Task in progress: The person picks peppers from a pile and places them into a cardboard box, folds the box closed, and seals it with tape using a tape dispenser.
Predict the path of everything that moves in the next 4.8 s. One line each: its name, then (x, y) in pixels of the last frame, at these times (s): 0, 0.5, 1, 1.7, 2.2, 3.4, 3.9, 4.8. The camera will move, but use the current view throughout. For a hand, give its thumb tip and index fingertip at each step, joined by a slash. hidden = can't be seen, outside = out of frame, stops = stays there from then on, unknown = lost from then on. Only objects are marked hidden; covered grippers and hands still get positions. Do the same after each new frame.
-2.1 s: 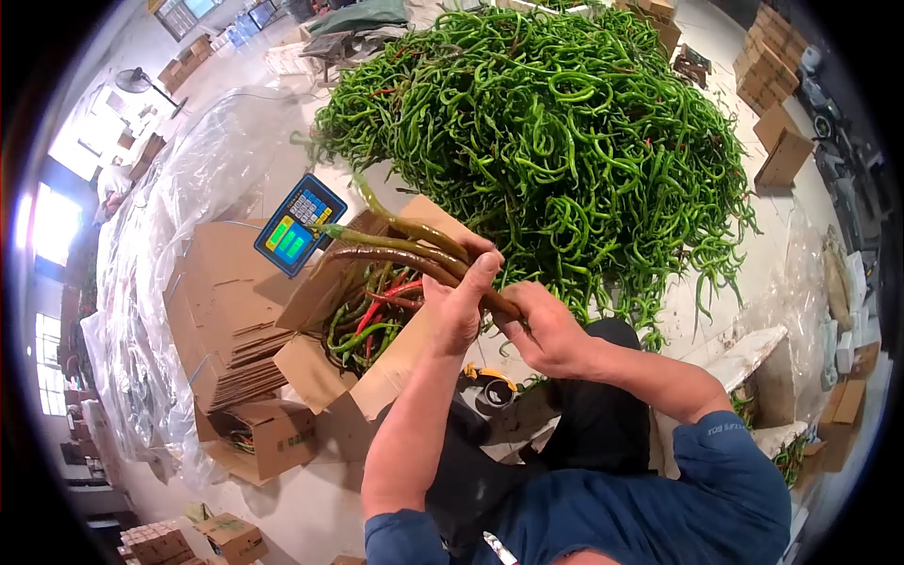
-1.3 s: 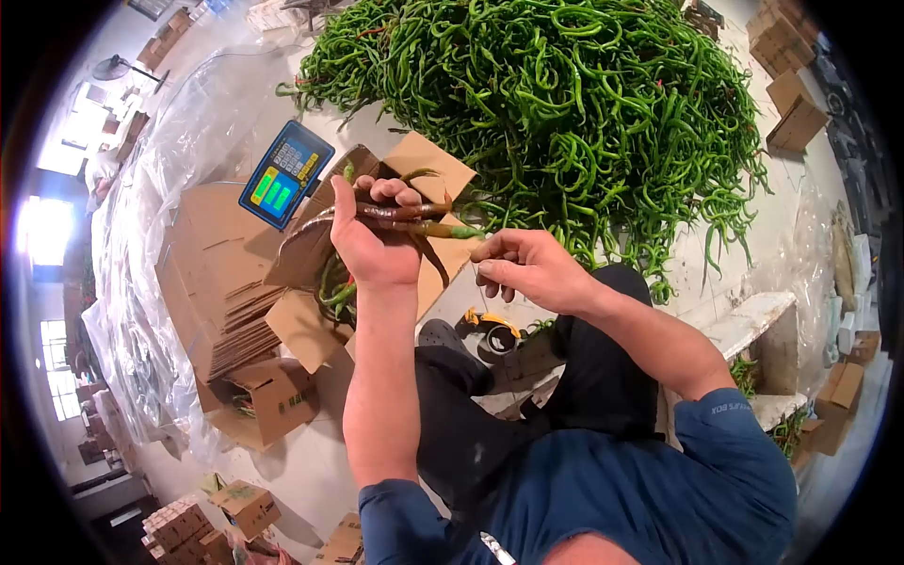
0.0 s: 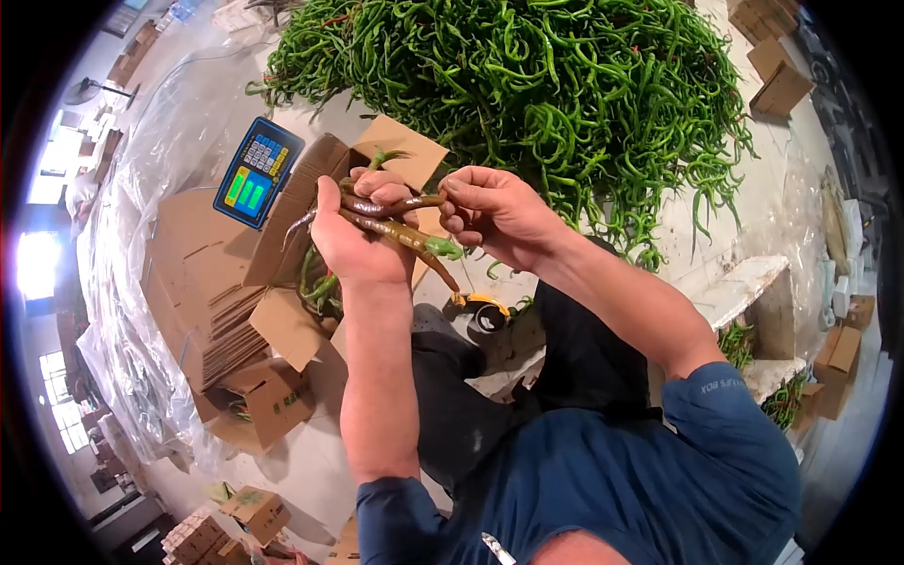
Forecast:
bunch of brownish-green peppers: (381, 219) (307, 256) (243, 335) (261, 381) (264, 372) (325, 242) (311, 249) (312, 254)
left hand: (326, 176)/(353, 175) (235, 209)/(259, 221) (171, 330)/(213, 351) (277, 455)/(303, 441) (265, 438)/(298, 432) (370, 266)/(358, 234) (370, 269)/(352, 243) (370, 279)/(341, 240)
right hand: (451, 180)/(448, 193) (513, 182)/(509, 192) (756, 319)/(754, 333) (439, 308)/(432, 316) (388, 359)/(395, 360) (453, 349)/(453, 333) (426, 254)/(422, 239) (357, 215)/(360, 207)

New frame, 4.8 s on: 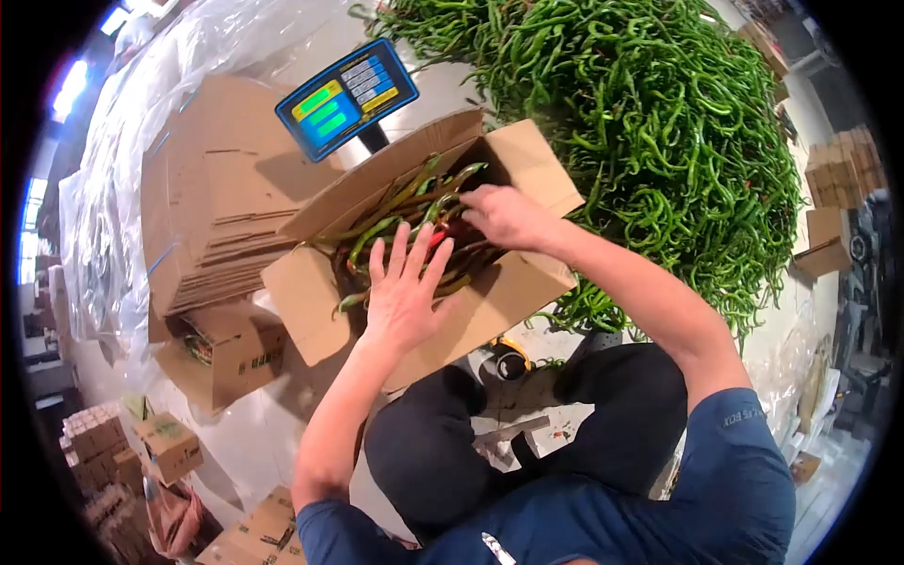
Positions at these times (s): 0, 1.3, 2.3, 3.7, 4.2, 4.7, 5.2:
bunch of brownish-green peppers: (395, 237) (407, 232) (418, 245) stops
small green pepper: hidden hidden (606, 148) (664, 111) hidden hidden hidden
left hand: (454, 299)/(446, 242) (454, 278)/(433, 219) (591, 422)/(618, 368) (577, 428)/(600, 388) (565, 454)/(586, 416) (580, 457)/(604, 418) (581, 424)/(604, 389)
right hand: (468, 218)/(471, 208) (450, 185)/(449, 187) (604, 156)/(607, 159) (647, 113)/(645, 121) (749, 393)/(754, 390) (680, 184)/(678, 182) (604, 105)/(604, 104)

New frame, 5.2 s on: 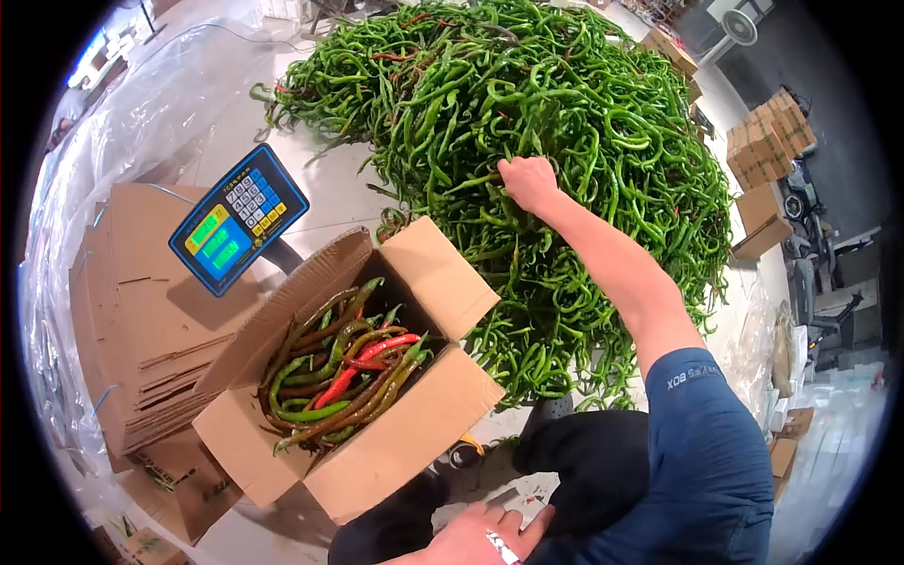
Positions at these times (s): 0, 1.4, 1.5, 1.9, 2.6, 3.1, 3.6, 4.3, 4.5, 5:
long brown pepper: (511, 167) (558, 289) (471, 332) (306, 403) stops
slender green pepper: hidden (650, 244) (617, 266) (429, 325) (367, 373) (301, 362) hidden hidden hidden hidden
left hand: (532, 548)/(550, 509) (549, 544)/(556, 502) (551, 536)/(554, 496) (542, 526)/(537, 495) (536, 544)/(545, 503) (533, 547)/(540, 505) (542, 553)/(553, 517) (561, 512)/(568, 474) (559, 515)/(566, 477) (567, 516)/(574, 478)
right hand: (511, 176)/(511, 174) (648, 250)/(638, 267) (586, 279)/(577, 301) (405, 367)/(409, 368) (424, 383)/(396, 368) (337, 375)/(320, 369) (556, 376)/(550, 369) (492, 266)/(492, 258) (512, 271)/(511, 260) (523, 266)/(516, 257)

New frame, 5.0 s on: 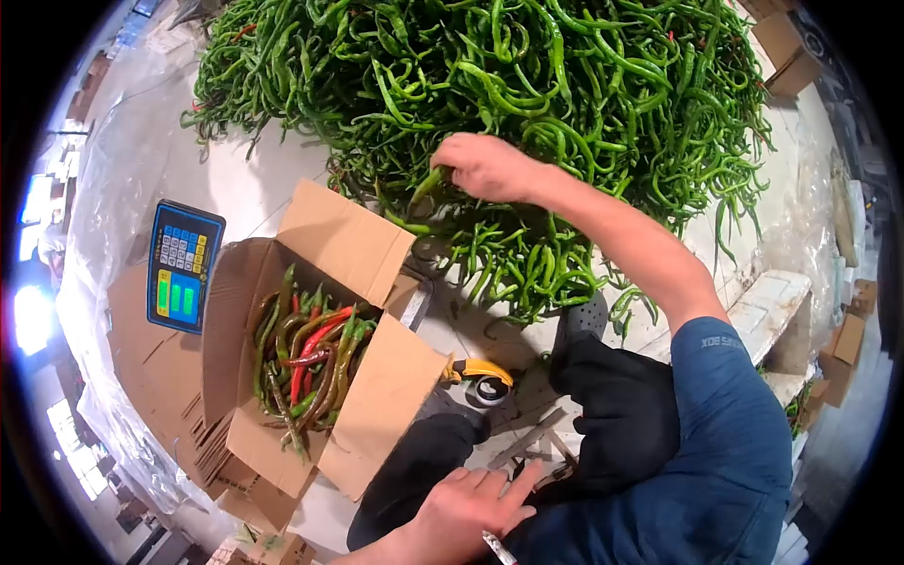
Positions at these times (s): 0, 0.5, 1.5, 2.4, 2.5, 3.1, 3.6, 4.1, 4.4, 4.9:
curled olive-green pepper: (425, 191) (519, 217) (525, 232) (629, 261) (636, 242) (638, 473) outside (266, 540) (269, 512) (291, 453)
long green pepper with brown hooked tip: hidden (524, 203) (532, 222) (650, 193) (653, 194) (689, 211) (468, 304) (437, 233) (357, 229) (232, 358)
left hand: (528, 517)/(536, 473) (523, 511)/(533, 466) (520, 516)/(526, 474) (517, 515)/(517, 474) (515, 513)/(515, 473) (491, 492)/(453, 444) (381, 473)/(331, 423) (308, 488)/(308, 467) (286, 468)/(285, 451) (299, 417)/(305, 407)
right hand: (453, 174)/(440, 167) (550, 196)/(532, 188) (546, 248)/(553, 238) (664, 221)/(659, 236) (659, 220)/(659, 235) (742, 274)/(722, 312) outside (346, 432)/(351, 420) (284, 494)/(272, 453) (223, 456)/(205, 438)

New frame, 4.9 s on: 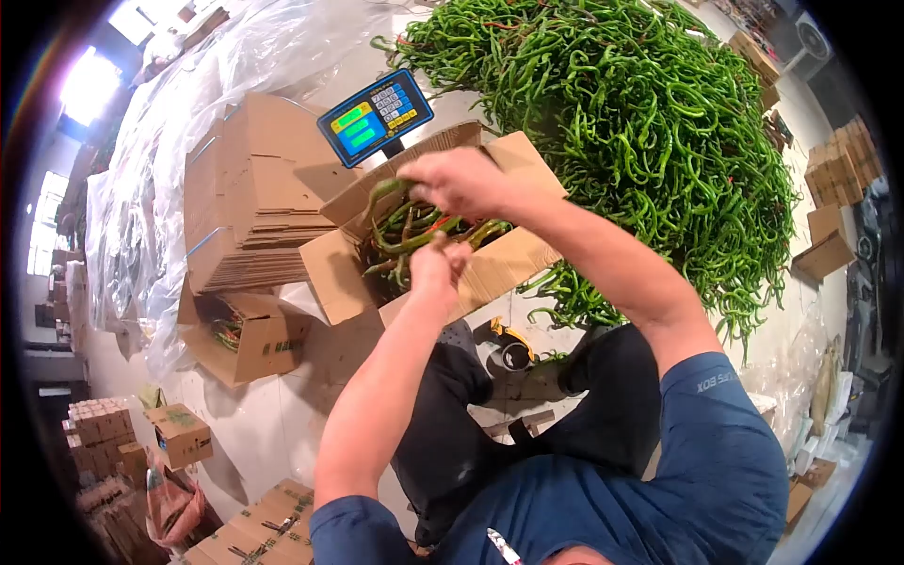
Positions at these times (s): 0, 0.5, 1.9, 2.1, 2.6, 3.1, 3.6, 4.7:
curled olive-green pepper: (441, 243) (422, 236) hidden hidden hidden hidden hidden hidden
long green pepper with curved brown tail: hidden hidden hidden hidden hidden (580, 173) (580, 180) (653, 232)
left hand: (439, 241)/(450, 237) (522, 312)/(521, 291) (565, 305)/(572, 279) (587, 315)/(595, 283) (561, 328)/(573, 293) (574, 328)/(588, 299) (585, 329)/(603, 295) (594, 325)/(607, 295)
right hand: (416, 194)/(405, 178) (583, 189)/(583, 182) (558, 240)/(558, 231) (536, 210)/(536, 205) (531, 189)/(531, 183) (571, 200)/(575, 195) (570, 198)/(576, 196) (638, 218)/(633, 213)

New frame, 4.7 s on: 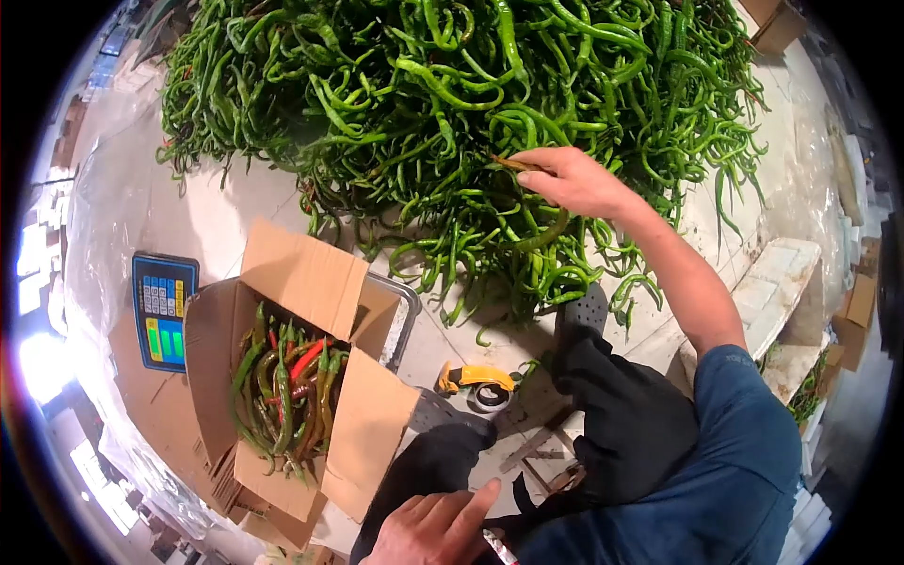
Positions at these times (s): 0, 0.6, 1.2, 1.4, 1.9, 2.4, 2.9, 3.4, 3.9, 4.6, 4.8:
long green pepper with curved brown tail: (561, 205) (253, 514) (237, 487) (234, 450) (272, 471) stops
left hand: (491, 534)/(492, 489) (502, 548)/(503, 506) outside/(471, 547) outside/(470, 548) outside (257, 508)/(255, 501) (306, 439)/(256, 406) (289, 456)/(244, 415) (267, 457)/(248, 427) (274, 444)/(247, 428) (277, 434)/(252, 426)
right hand: (523, 179)/(512, 166) (182, 355)/(194, 357) (198, 369)/(212, 374) (203, 338)/(216, 343) (245, 370)/(248, 347) (260, 384)/(253, 347) (281, 381)/(255, 362) (283, 412)/(267, 368) (277, 411)/(262, 360) (276, 411)/(262, 354) (276, 412)/(256, 353)

